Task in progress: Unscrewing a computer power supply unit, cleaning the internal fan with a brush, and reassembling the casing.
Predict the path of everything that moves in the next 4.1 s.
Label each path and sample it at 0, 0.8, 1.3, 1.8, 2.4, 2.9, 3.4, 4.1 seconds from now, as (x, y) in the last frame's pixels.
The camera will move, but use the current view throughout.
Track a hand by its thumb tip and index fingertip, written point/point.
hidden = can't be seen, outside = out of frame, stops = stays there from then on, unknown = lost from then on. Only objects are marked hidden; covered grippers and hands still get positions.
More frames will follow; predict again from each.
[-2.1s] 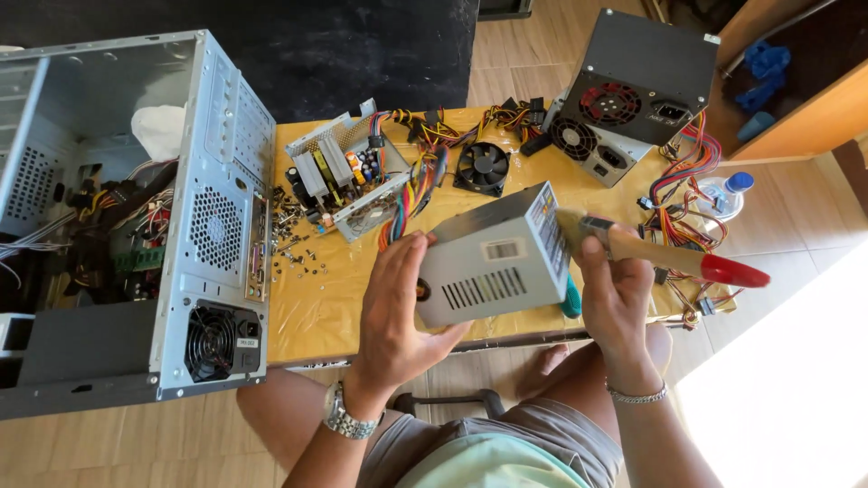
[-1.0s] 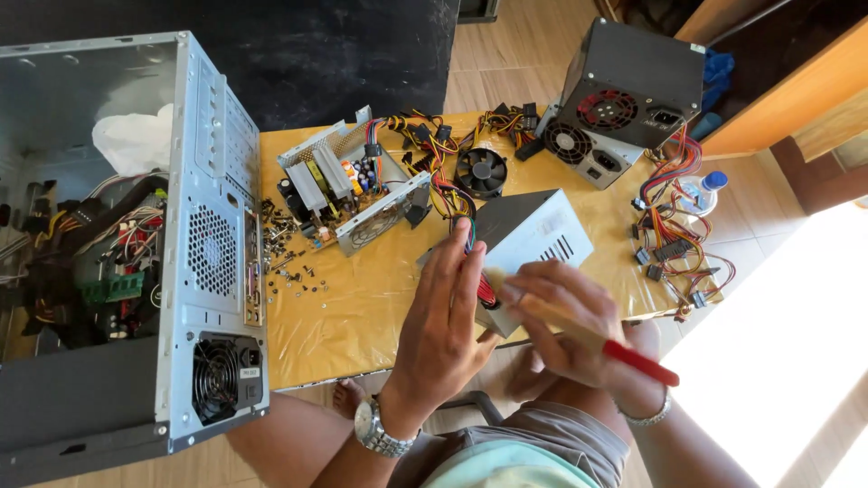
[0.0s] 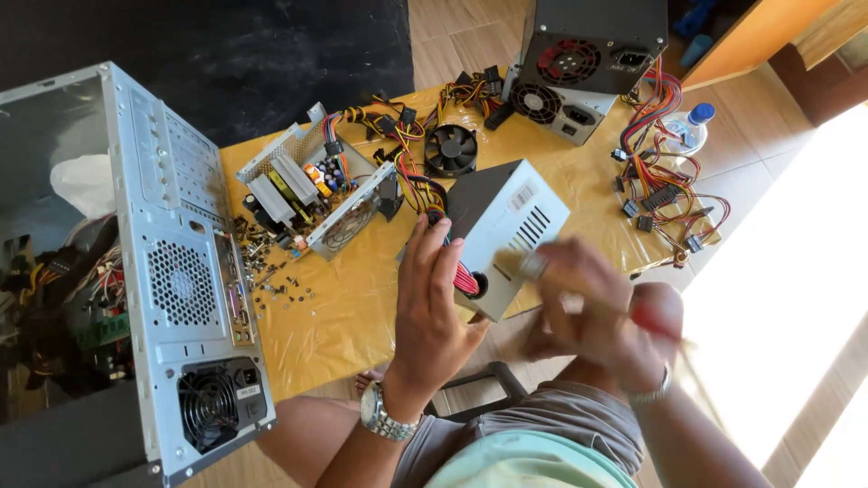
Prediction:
silver power supply with red fan: (495, 233) (498, 237) (493, 242) (495, 238) (491, 243) (465, 290) (485, 258) (484, 251)
wooden paintbrush with red tip: (597, 298) (587, 288) (614, 204) (618, 248) (637, 245) (621, 233) (580, 342) (539, 368)
left hand: (481, 285)/(462, 238) (498, 308)/(474, 253) (487, 297)/(474, 248) (493, 302)/(469, 251) (475, 294)/(419, 245) (478, 322)/(417, 289) (522, 323)/(465, 243) (517, 337)/(439, 269)
right hand: (532, 275)/(531, 288) (545, 255)/(546, 258) (550, 219)/(554, 229) (545, 254)/(555, 268) (572, 227)/(569, 213) (561, 232)/(560, 225) (535, 309)/(523, 290) (513, 318)/(500, 302)

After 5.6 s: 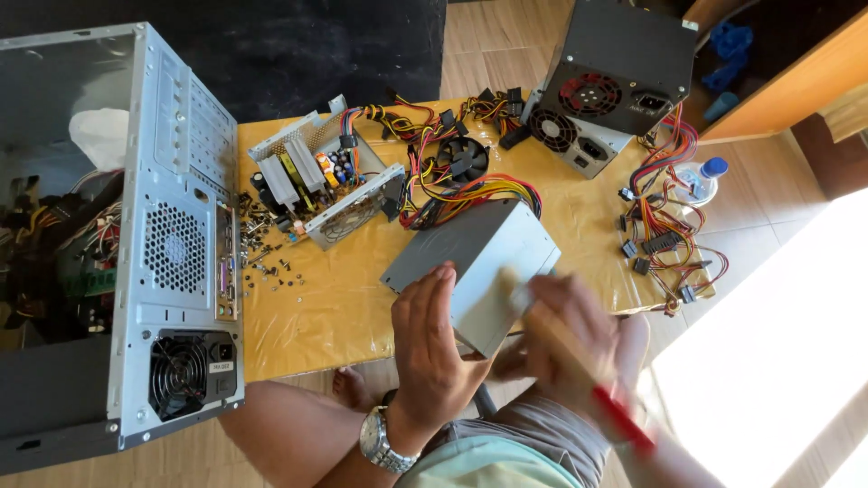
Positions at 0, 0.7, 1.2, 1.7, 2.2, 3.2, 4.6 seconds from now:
silver power supply with red fan: (477, 268) (472, 262) (465, 266) (466, 267) (469, 264) (444, 286) (461, 275)
wooden paintbrush with red tip: (570, 355) (529, 406) (599, 253) (547, 331) (570, 311) (558, 318) (677, 285)
left hand: (471, 322)/(448, 275) (491, 356)/(441, 268) (479, 314)/(442, 270) (478, 342)/(437, 272) (450, 288)/(445, 242) (427, 293)/(436, 249) (451, 330)/(374, 263)
right hand: (531, 313)/(531, 302) (519, 358)/(502, 337) (533, 258)/(536, 251) (501, 306)/(501, 297) (510, 286)/(516, 268) (506, 301)/(514, 285) (592, 265)/(594, 269)

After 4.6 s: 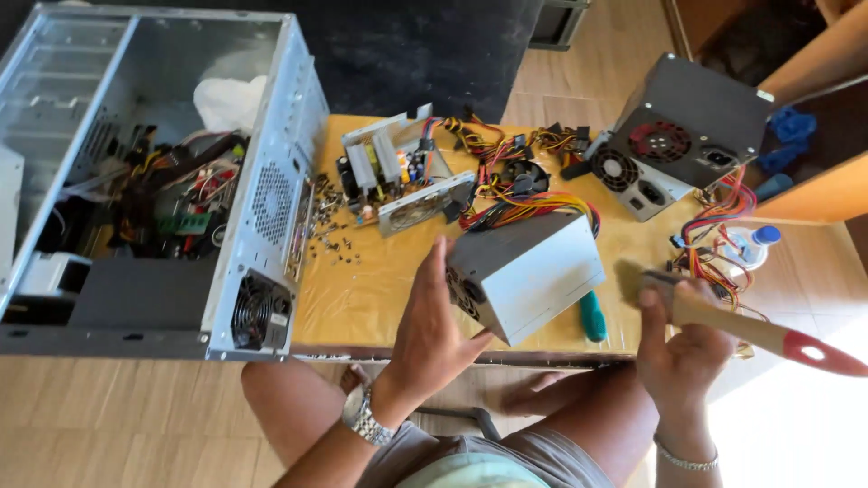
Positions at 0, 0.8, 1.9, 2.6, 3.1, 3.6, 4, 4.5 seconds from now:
silver power supply with red fan: (522, 275) (549, 303) (537, 292) (544, 287) (548, 280) (546, 276) (522, 238) (525, 258)
wooden paintbrush with red tip: (732, 323) (705, 335) (597, 370) (657, 322) (573, 379) (651, 258) (604, 324) (632, 313)
left hand: (498, 328)/(450, 245) (548, 338)/(501, 286) (547, 352)/(493, 297) (555, 344)/(486, 287) (548, 350)/(483, 283) (550, 321)/(490, 257) (527, 269)/(481, 204) (530, 297)/(488, 231)
right hand: (649, 291)/(649, 296) (628, 291)/(631, 277) (557, 336)/(551, 316) (608, 311)/(597, 300) (558, 343)/(557, 305) (594, 259)/(596, 258) (556, 268)/(567, 274) (619, 289)/(623, 272)

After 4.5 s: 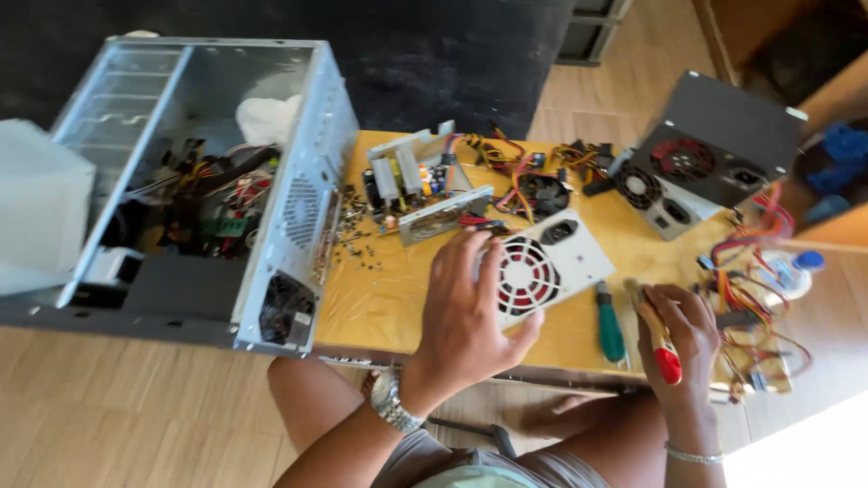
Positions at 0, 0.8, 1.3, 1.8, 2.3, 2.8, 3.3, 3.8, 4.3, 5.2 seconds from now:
silver power supply with red fan: (538, 267) (605, 260) (622, 245) (692, 169) (651, 87) (611, 95) (566, 86) (608, 143) (597, 170) (589, 166)
wooden paintbrush with red tip: (654, 329) (646, 325) (652, 328) (648, 321) (646, 323) (645, 324) (648, 324) (647, 324) (650, 326) (658, 303)
left hand: (543, 306)/(502, 240) (595, 311)/(561, 223) (595, 294)/(620, 246) (649, 229)/(647, 146) (639, 142)/(609, 43) (615, 91)/(574, 68) (564, 81)/(510, 70) (586, 182)/(595, 113) (566, 213)/(607, 190) (525, 288)/(509, 240)
right hand: (640, 304)/(644, 287) (644, 302)/(647, 281) (648, 299)/(652, 281) (647, 299)/(658, 276) (644, 301)/(655, 277) (649, 309)/(649, 277) (643, 300)/(650, 279) (645, 302)/(650, 281) (643, 302)/(649, 281) (679, 299)/(656, 263)

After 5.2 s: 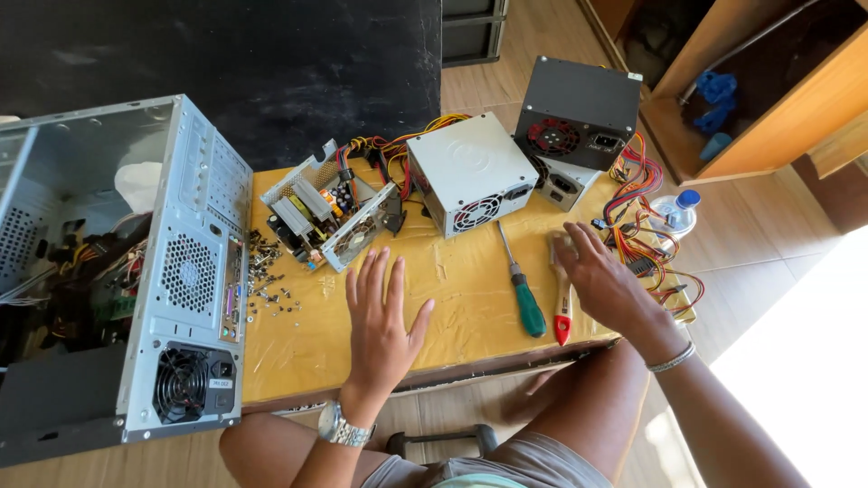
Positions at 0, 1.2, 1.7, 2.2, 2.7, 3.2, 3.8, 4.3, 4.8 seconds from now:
black power supply: (579, 114) outside (501, 235) (395, 338) (388, 306) (387, 302) (373, 294) (362, 290) (370, 293)
green-handled screwdriver: (518, 278) (518, 278) (518, 278) (518, 278) (518, 278) (514, 287) (521, 284) (499, 276) (463, 280)
left hand: (433, 300)/(405, 259) (414, 306)/(390, 282) (401, 333)/(361, 290) (409, 383)/(329, 309) (395, 353)/(316, 283) (394, 347)/(314, 282) (445, 307)/(438, 279) (437, 305)/(431, 279) (444, 312)/(437, 283)
right hand: (581, 272)/(553, 244) (764, 7)/outside (524, 300)/(528, 194) (428, 377)/(383, 318) (503, 315)/(515, 286) (527, 306)/(538, 292) (540, 281)/(575, 247) (492, 264)/(534, 228) (460, 282)/(469, 240)

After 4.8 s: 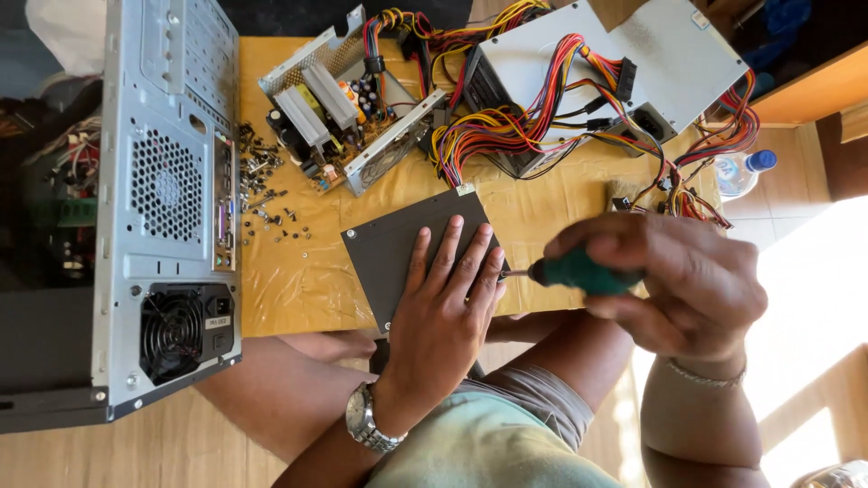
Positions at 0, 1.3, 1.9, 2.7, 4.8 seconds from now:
green-handled screwdriver: (563, 271) (583, 255) (587, 250) (592, 259) (667, 297)
left hand: (504, 285)/(501, 250) (606, 284)/(587, 241) (616, 280)/(610, 223) (613, 279)/(587, 265) (308, 287)/(313, 282)
right hand: (590, 294)/(606, 233) (633, 299)/(623, 200) (633, 286)/(638, 210) (645, 298)/(645, 200) (741, 280)/(728, 237)

